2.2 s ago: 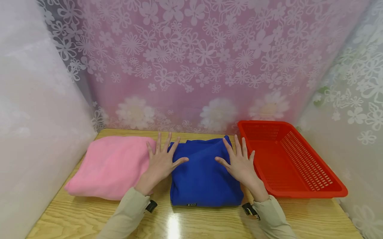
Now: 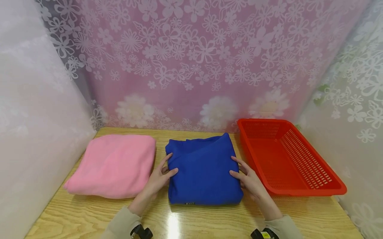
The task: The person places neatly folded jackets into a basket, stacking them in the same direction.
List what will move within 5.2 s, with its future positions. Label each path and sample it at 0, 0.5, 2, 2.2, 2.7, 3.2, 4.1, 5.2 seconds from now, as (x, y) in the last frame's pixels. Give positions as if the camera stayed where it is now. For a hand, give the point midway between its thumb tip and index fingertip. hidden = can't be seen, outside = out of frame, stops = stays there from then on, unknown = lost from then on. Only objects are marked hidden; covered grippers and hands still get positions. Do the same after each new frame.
folded blue jacket: (203, 169) (199, 164) (298, 143) (303, 145) (293, 155) (290, 157) (285, 158) (287, 160)
left hand: (180, 160) (174, 152) (258, 132) (267, 137) (266, 145) (268, 148) (277, 164) (246, 150)
right hand: (235, 163) (234, 157) (335, 133) (340, 136) (321, 147) (319, 151) (298, 166) (263, 154)

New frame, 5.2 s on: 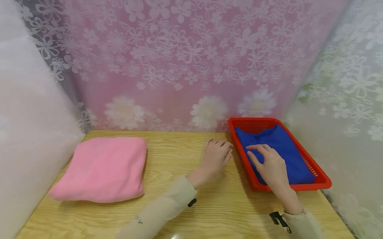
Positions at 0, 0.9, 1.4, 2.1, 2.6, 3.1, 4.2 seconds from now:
folded pink jacket: (104, 169) (104, 169) (104, 169) (105, 169) (107, 169) (124, 168) (165, 164)
left hand: (235, 148) (141, 138) (87, 152) (82, 165) (86, 167) (103, 165) (143, 160)
right hand: (251, 151) (178, 152) (154, 156) (142, 163) (144, 164) (159, 162) (195, 160)

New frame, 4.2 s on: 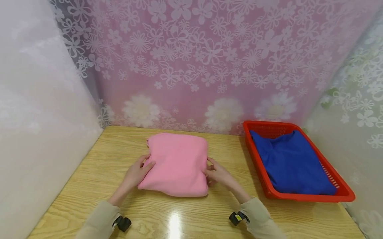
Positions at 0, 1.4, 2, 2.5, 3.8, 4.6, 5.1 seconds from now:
folded pink jacket: (177, 164) (188, 167) (188, 167) (188, 167) (245, 133) (296, 141) hidden
left hand: (157, 158) (163, 152) (170, 156) (170, 156) (219, 122) (274, 135) unknown
right hand: (208, 163) (225, 165) (221, 163) (220, 162) (284, 128) (327, 134) unknown

